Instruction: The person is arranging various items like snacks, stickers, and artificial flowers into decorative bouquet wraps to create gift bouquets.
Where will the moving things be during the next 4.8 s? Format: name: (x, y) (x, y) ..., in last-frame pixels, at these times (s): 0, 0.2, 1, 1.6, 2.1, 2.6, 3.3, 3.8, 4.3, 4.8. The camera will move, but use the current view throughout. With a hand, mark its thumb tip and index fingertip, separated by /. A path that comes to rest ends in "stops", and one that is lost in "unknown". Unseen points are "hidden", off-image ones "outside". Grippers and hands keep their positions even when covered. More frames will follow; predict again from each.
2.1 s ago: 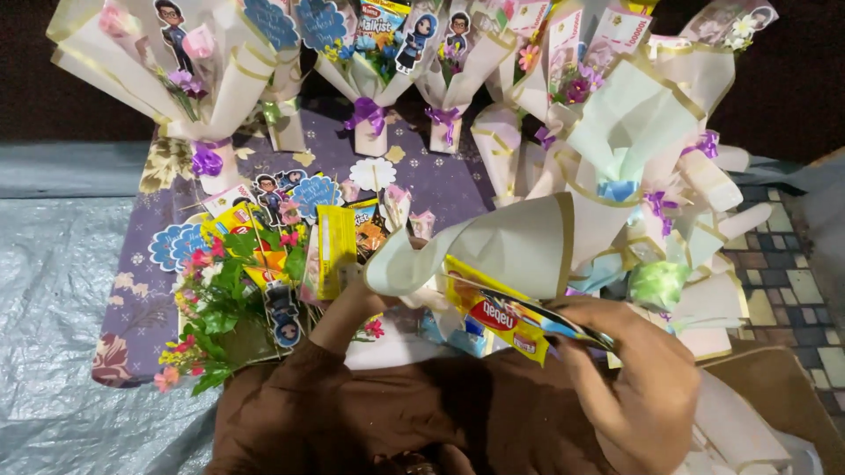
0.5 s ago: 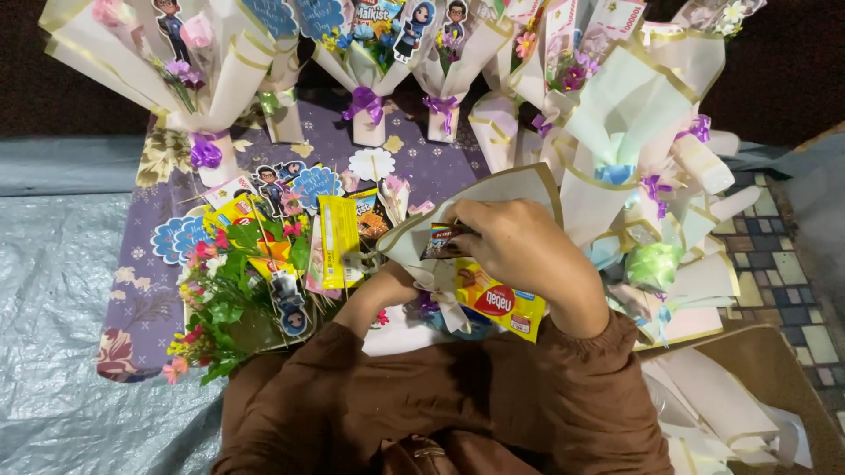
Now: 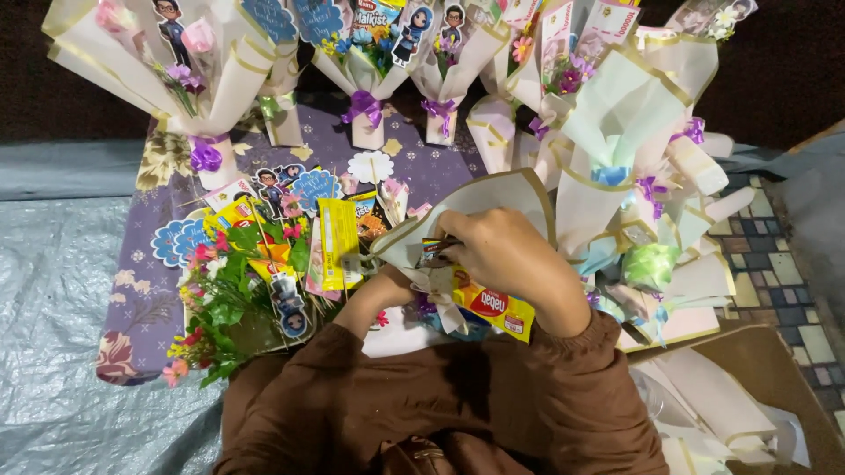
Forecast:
pale green gold-edged bouquet wrap with purple bow: (449, 231) (451, 230) (461, 224) (444, 227) (442, 226) (462, 188) (450, 184) (411, 142) (262, 122) (160, 128)
blue and black Malkist cracker packet: (438, 251) (440, 251) (452, 253) (435, 268) (431, 273) (445, 206) (436, 197) (396, 157) (265, 126) (151, 111)
yellow Nabati wafer packet with red logo: (494, 305) (494, 305) (502, 297) (493, 308) (489, 309) (507, 239) (491, 219) (467, 163) (334, 94) (230, 71)
left hand: (418, 289)/(414, 279) (418, 289)/(415, 280) (419, 291)/(418, 279) (422, 290)/(418, 281) (428, 290)/(417, 287) (446, 291)/(423, 260) (442, 285)/(424, 258) (415, 258)/(404, 249) (371, 217)/(360, 193) (321, 190)/(305, 167)
right hand: (455, 251)/(443, 230) (456, 253)/(441, 229) (461, 232)/(468, 229) (438, 245)/(438, 249) (434, 249)/(429, 244) (552, 191)/(564, 175) (526, 205)/(531, 184) (544, 163)/(558, 141) (453, 219)/(450, 215) (426, 242)/(425, 235)

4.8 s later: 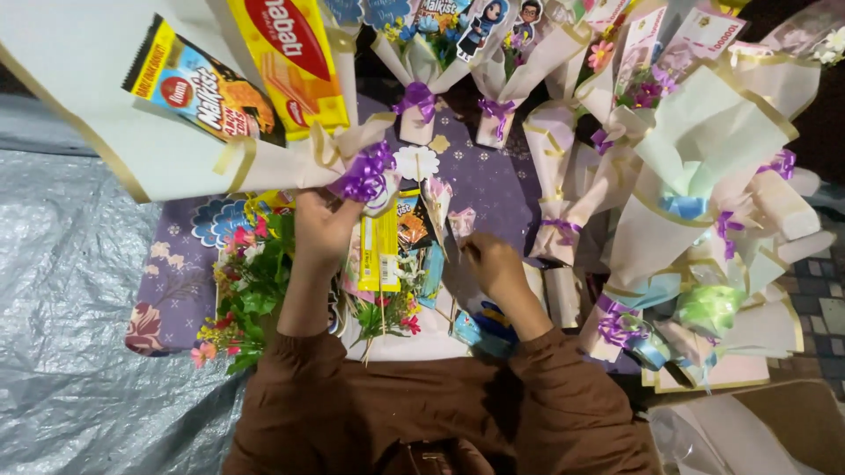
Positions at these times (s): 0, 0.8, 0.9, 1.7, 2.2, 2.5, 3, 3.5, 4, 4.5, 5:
pale green gold-edged bouquet wrap with purple bow: (211, 112) (145, 135) (142, 139) (176, 129) (197, 124) (205, 126) (212, 123) (207, 125) (205, 126) (205, 125) (232, 113)
blue and black Malkist cracker packet: (205, 92) (116, 107) (115, 109) (148, 99) (168, 101) (174, 96) (188, 95) (188, 100) (186, 101) (186, 99) (219, 97)
yellow Nabati wafer packet with red logo: (291, 55) (199, 67) (195, 67) (226, 62) (239, 47) (247, 50) (261, 55) (261, 60) (261, 60) (262, 61) (295, 61)
red flower sprig with green leaves: (389, 314) (389, 314) (389, 314) (463, 289) (545, 238) (466, 245) (456, 263) (450, 264) (443, 254) (456, 259) (462, 260)
white flower sprig: hidden (414, 268) (414, 268) (467, 255) (502, 247) hidden hidden hidden hidden hidden (505, 270)
left hand: (371, 193)/(355, 165) (330, 180)/(277, 143) (329, 182)/(274, 144) (346, 185)/(298, 148) (362, 186)/(310, 153) (365, 184)/(314, 150) (368, 188)/(321, 155) (368, 190)/(319, 156) (365, 192)/(321, 156) (364, 190)/(324, 154) (375, 198)/(341, 160)
right hand: (466, 252)/(465, 244) (429, 273)/(443, 288) (421, 282)/(439, 303) (499, 268)/(496, 271) (584, 218)/(589, 226) (527, 234)/(526, 212) (480, 251)/(474, 241) (467, 271)/(467, 253) (469, 266)/(461, 247) (493, 265)/(476, 254) (514, 248)/(481, 229)

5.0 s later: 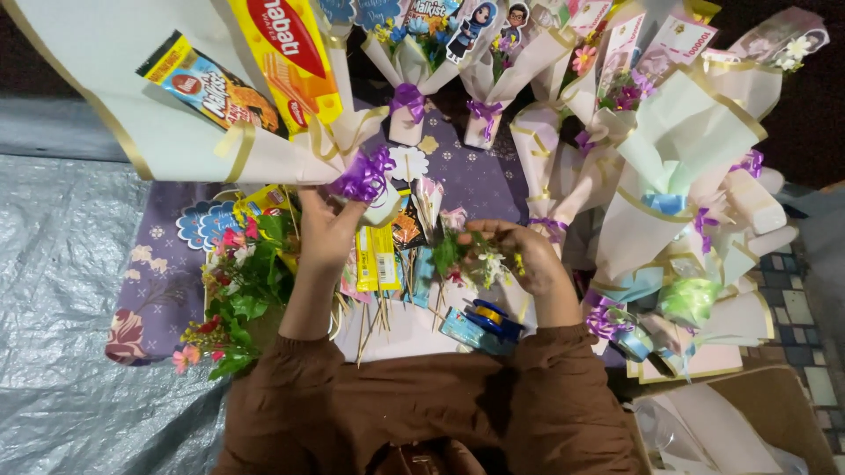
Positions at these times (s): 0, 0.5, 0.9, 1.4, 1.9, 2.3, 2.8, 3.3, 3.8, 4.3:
pale green gold-edged bouquet wrap with purple bow: (224, 106) (325, 118) (447, 160) (471, 244) (479, 256) (485, 244) (490, 213) (494, 206) (509, 202) (508, 207)
blue and black Malkist cracker packet: (211, 90) (328, 122) (428, 181) (453, 260) (459, 309) (472, 281) (474, 227) (476, 219) (491, 212) (496, 213)
yellow Nabati wafer packet with red logo: (289, 55) (404, 94) (507, 181) (536, 263) (572, 276) (553, 263) (545, 240) (549, 233) (553, 233) (559, 233)
white flower sprig: (492, 265) (551, 214) (643, 262) (533, 321) (515, 305) (510, 288) (492, 261) (485, 257) (496, 257) (494, 258)
left hand: (367, 193)/(333, 156) (420, 229)/(406, 207) (455, 265)/(453, 246) (450, 262)/(446, 260) (464, 251)/(467, 237) (467, 252)/(468, 228) (477, 251)/(474, 229) (478, 264)/(472, 245) (476, 269)/(466, 252) (469, 278)/(459, 261)
right hand: (502, 243)/(469, 226) (514, 222)/(524, 210) (567, 252)/(590, 244) (501, 297)/(504, 284) (490, 291)/(513, 316) (504, 282)/(512, 301) (494, 271)/(509, 296) (482, 276)/(501, 291) (489, 281)/(510, 292) (491, 281)/(510, 295)

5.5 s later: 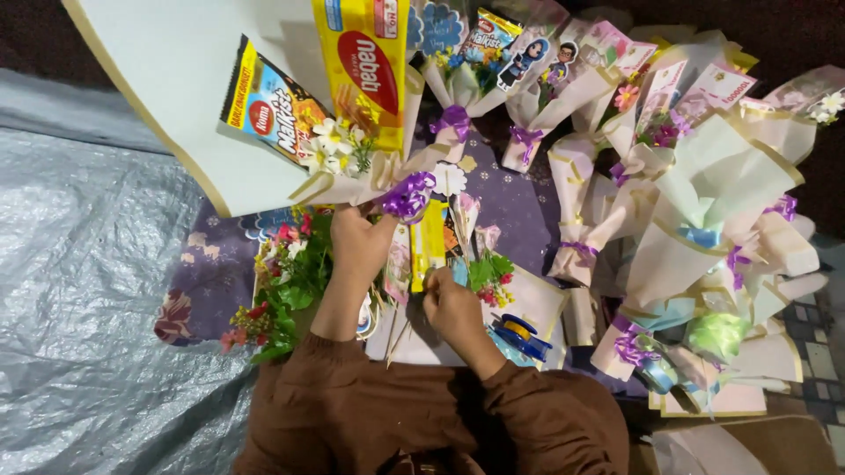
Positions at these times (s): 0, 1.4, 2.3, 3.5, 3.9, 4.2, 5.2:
pale green gold-edged bouquet wrap with purple bow: (257, 112) (167, 150) (141, 130) (499, 176) (503, 248) (511, 293) (517, 302)
blue and black Malkist cracker packet: (277, 110) (118, 122) (117, 117) (485, 194) (494, 269) (502, 299) (514, 324)
yellow Nabati wafer packet with red logo: (366, 69) (199, 66) (205, 59) (558, 196) (561, 278) (556, 309) (554, 319)
yellow wafer packet with barcode on a stick: (428, 245) (467, 238) stops
white flower sprig: (338, 145) (193, 132) (201, 129) (501, 229) (503, 301) (512, 327) (535, 342)
hijab girl cutout on a stick: (364, 314) (364, 314) (364, 314) (732, 282) (713, 318) (795, 418) (667, 361)
left hand: (393, 220)/(377, 193) (338, 179)/(288, 151) (332, 185)/(283, 165) (489, 294)/(476, 279) (500, 311)/(495, 285) (500, 318)/(499, 285) (514, 334)/(516, 292)
right hand: (427, 296)/(433, 285) (466, 279)/(471, 274) (342, 249)/(338, 243) (612, 274)/(617, 287) (614, 289)/(619, 300) (642, 326)/(658, 327) (600, 328)/(600, 312)

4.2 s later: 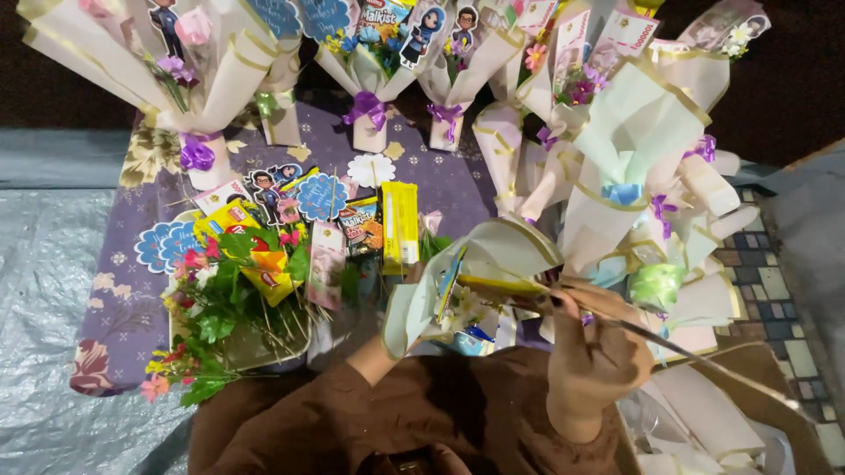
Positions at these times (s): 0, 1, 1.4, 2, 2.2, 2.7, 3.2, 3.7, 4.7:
pale green gold-edged bouquet wrap with purple bow: (456, 277) (455, 287) (452, 287) (452, 284) (456, 288) (455, 314) (450, 325) (454, 341) (463, 290)
blue and black Malkist cracker packet: (448, 285) (455, 310) (456, 310) (457, 302) (453, 318) hidden hidden hidden (439, 313)
yellow Nabati wafer packet with red logo: (502, 285) (493, 298) (495, 295) (508, 300) (502, 307) hidden hidden hidden (522, 331)
white flower sprig: (462, 311) (478, 324) (479, 326) (465, 324) (469, 329) hidden hidden hidden (456, 321)
hijab girl cutout on a stick: (706, 363) (587, 325) (576, 247) (587, 263) (574, 270) (555, 313) (530, 336) (533, 348) (543, 292)
left hand: (448, 305)/(443, 271) (457, 320)/(452, 277) (457, 296)/(450, 277) (449, 280)/(452, 278) (452, 304)/(458, 276) (452, 317)/(456, 281) (445, 310)/(450, 284) (444, 308)/(445, 282) (450, 290)/(454, 268)
right hand: (557, 295)/(571, 293) (519, 303)/(517, 287) (515, 279)/(542, 287) (551, 282)/(547, 304) (537, 292)/(554, 305) (529, 321)/(534, 300) (514, 347)/(506, 316) (519, 354)/(516, 333) (536, 301)/(537, 304)

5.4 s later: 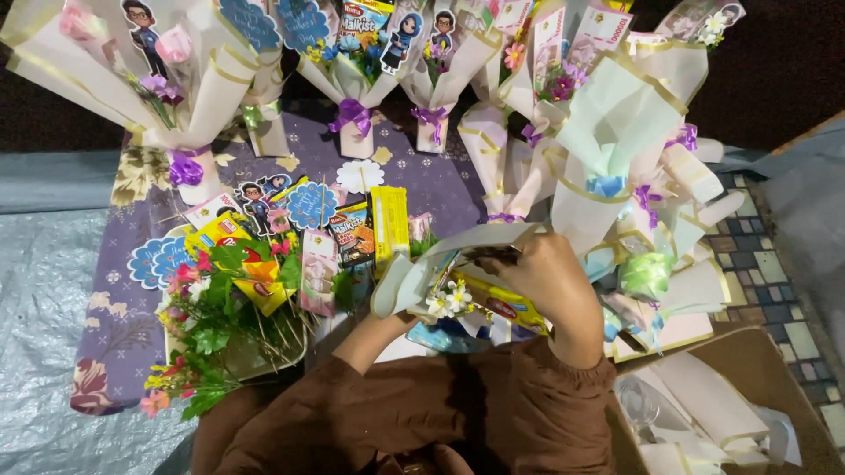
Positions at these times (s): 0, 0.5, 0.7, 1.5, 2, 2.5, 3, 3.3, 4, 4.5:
pale green gold-edged bouquet wrap with purple bow: (442, 267) (442, 260) (445, 263) (445, 192) (393, 133) (515, 134) (497, 94) (398, 62) (339, 47) (336, 50)
blue and black Malkist cracker packet: (442, 274) (446, 265) (448, 263) (428, 217) (376, 156) (492, 130) (469, 97) (379, 54) (317, 35) (318, 50)
yellow Nabati wafer packet with red logo: (506, 305) (501, 307) (503, 308) (505, 241) (463, 160) (568, 162) (538, 136) (441, 95) (380, 48) (377, 59)
white flower sprig: (452, 300) (446, 304) (448, 304) (441, 261) (406, 202) (498, 174) (474, 142) (384, 107) (337, 78) (337, 88)
hijab girl cutout on a stick: (494, 256) (495, 261) (498, 268) (466, 210) (412, 135) (534, 118) (515, 89) (414, 53) (344, 27) (342, 38)
left hand: (399, 287)/(400, 267) (380, 298)/(379, 278) (379, 299)/(377, 279) (441, 281)/(427, 254) (407, 269)/(408, 253) (437, 266)/(406, 211) (255, 218)/(283, 227) (196, 234)/(238, 247) (191, 224)/(226, 225) (212, 222)/(248, 225)
right hand: (490, 255)/(517, 269) (490, 263)/(487, 261) (495, 271)/(498, 271) (649, 225)/(596, 201) (454, 281)/(443, 238) (448, 264)/(463, 244) (418, 226)/(439, 210) (343, 183)/(368, 175) (345, 161)/(343, 151) (362, 168)/(364, 168)

